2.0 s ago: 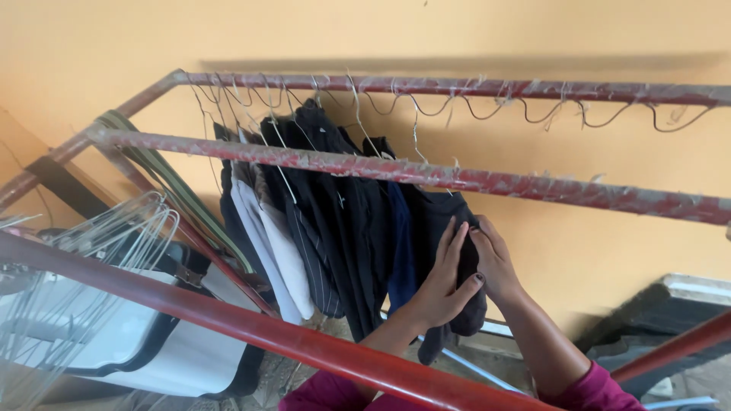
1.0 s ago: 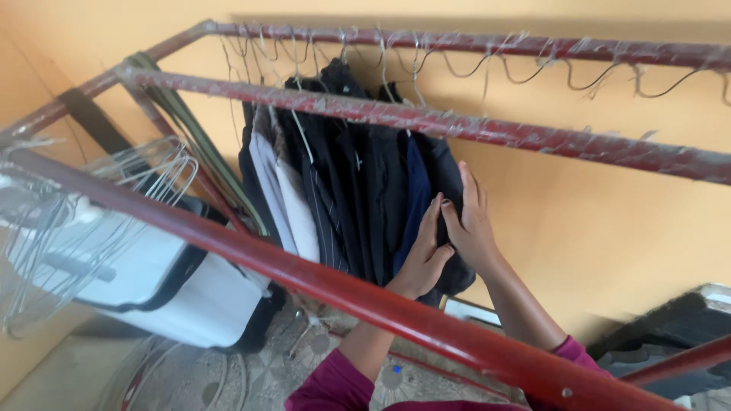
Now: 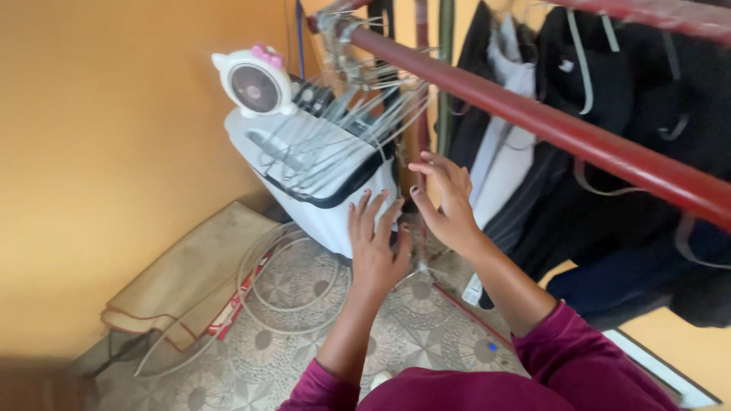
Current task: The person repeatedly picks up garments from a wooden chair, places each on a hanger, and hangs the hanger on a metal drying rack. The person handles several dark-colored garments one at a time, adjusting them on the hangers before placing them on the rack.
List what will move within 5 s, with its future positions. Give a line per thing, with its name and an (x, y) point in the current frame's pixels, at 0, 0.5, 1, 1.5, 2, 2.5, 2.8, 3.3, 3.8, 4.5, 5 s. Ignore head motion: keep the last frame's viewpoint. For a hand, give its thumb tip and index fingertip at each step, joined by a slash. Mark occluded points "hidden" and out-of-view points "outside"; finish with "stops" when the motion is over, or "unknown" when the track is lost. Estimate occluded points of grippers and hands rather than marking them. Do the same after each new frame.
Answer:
white wire hanger: hidden hidden hidden hidden (393, 117) (386, 127) (390, 129) (390, 136) (388, 139) (392, 140) (407, 139)
bunch of gray wire hangers: (348, 120) (350, 123) (354, 126) (359, 130) (363, 127) (366, 128) (364, 129) (368, 136) stops
left hand: (406, 228)/(403, 199) (314, 185)/(306, 173) (318, 192)/(309, 179) (313, 202)/(317, 204) (327, 199)/(320, 206) (334, 204)/(327, 213) (342, 208)/(337, 218) (333, 203)/(327, 212) (335, 219)/(337, 215) (336, 226)/(340, 219) (337, 243)/(339, 227)
right hand: (412, 191)/(410, 165) (356, 93)/(360, 80) (361, 77)/(358, 74) (370, 82)/(367, 79) (387, 128)/(391, 117) (371, 149)/(369, 150) (374, 152)/(372, 156) (367, 162)/(365, 158) (356, 173)/(358, 162) (348, 192)/(367, 156) (365, 183)/(381, 153)

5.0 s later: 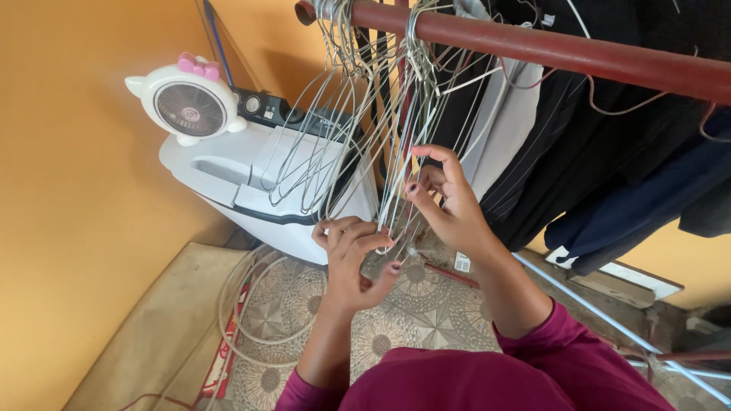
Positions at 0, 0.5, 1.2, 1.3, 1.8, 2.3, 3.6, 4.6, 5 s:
white wire hanger: (448, 126) (443, 130) (429, 132) (432, 133) (434, 132) (446, 129) (460, 130) (440, 146) (412, 201)
bunch of gray wire hangers: (375, 131) (375, 132) (377, 131) (378, 132) (374, 129) (378, 127) (372, 126) (353, 129) (353, 129)
left hand: (396, 262)/(392, 243) (404, 253)/(380, 227) (408, 246)/(396, 231) (406, 246)/(389, 233) (388, 241)/(378, 239) (387, 224)/(395, 202) (367, 219)/(377, 194) (399, 257)/(397, 243) (391, 317)/(390, 310)
right hand: (410, 187)/(416, 148) (417, 184)/(424, 139) (410, 202)/(421, 144) (405, 202)/(418, 141) (420, 188)/(436, 134) (435, 188)/(450, 137) (437, 189)/(455, 147) (401, 239)/(400, 228) (398, 304)/(391, 293)

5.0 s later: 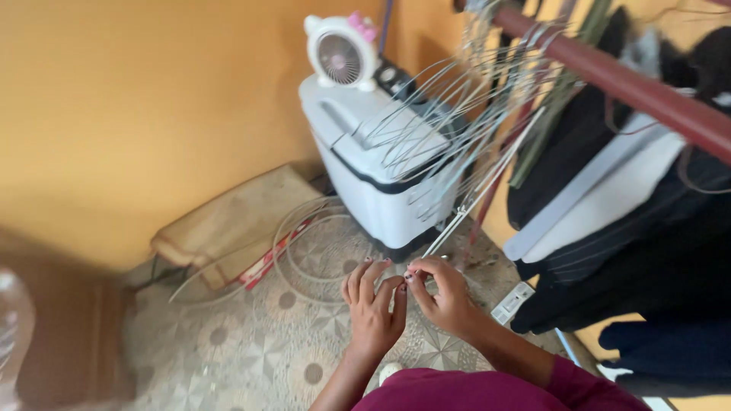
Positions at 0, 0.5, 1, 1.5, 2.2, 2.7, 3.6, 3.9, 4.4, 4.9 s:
white wire hanger: (471, 203) (385, 293) (209, 391) outside outside outside outside outside outside outside
left hand: (399, 286)/(402, 281) (305, 370)/(309, 365) outside outside outside outside outside outside outside outside
right hand: (411, 279)/(411, 267) (322, 359)/(312, 356) outside outside outside outside outside outside outside outside

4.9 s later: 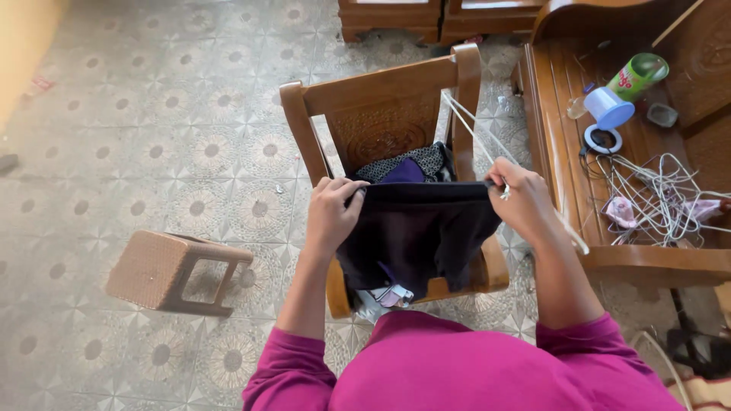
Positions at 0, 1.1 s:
white wire hanger: (511, 171) (507, 115)
black garment: (413, 228) (378, 225)
left hand: (361, 193)/(369, 185) (384, 204)/(401, 167)
right hand: (494, 185)/(501, 186) (554, 171)/(545, 154)

